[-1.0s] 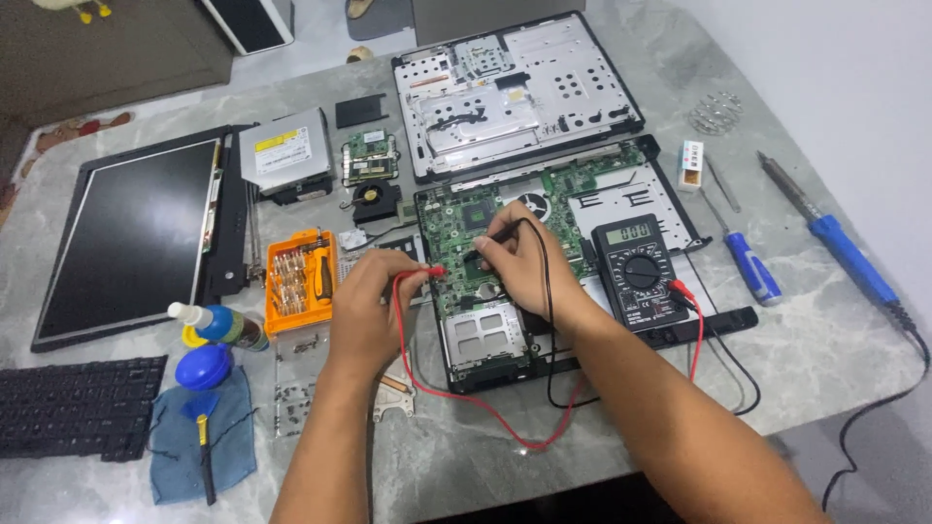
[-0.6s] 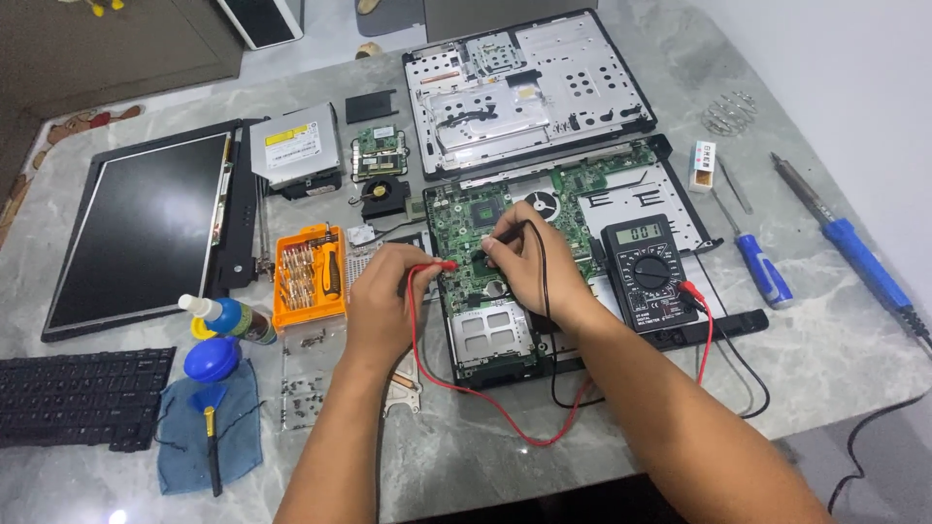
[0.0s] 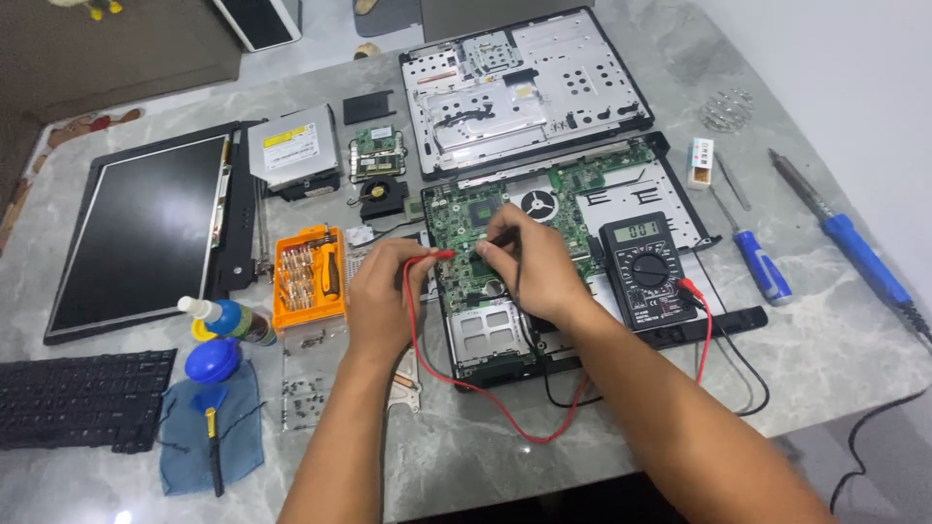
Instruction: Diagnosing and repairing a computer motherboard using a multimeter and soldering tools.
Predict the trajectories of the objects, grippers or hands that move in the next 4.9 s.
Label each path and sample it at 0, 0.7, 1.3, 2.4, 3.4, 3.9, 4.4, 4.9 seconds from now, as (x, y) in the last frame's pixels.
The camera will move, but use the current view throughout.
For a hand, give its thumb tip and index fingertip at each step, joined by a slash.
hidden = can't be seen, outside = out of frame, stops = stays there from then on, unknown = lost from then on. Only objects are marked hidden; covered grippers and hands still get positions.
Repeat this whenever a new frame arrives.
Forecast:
red multimeter probe: (441, 255) (443, 251) (450, 250) (445, 251) (444, 251) (447, 253) (492, 264) hidden
black multimeter probe: (501, 240) (500, 246) (497, 252) (501, 246) (501, 247) (528, 235) (679, 270) hidden
left hand: (431, 254)/(424, 257) (432, 241)/(426, 241) (438, 240)/(437, 228) (431, 236)/(431, 240) (429, 237)/(431, 241) (432, 246)/(432, 248) (500, 263)/(501, 268) (636, 328)/(610, 220)
right hand: (480, 249)/(486, 242) (484, 259)/(488, 250) (485, 262)/(483, 252) (485, 256)/(487, 246) (486, 257)/(486, 247) (506, 232)/(505, 230) (680, 276)/(665, 259) (666, 280)/(652, 264)

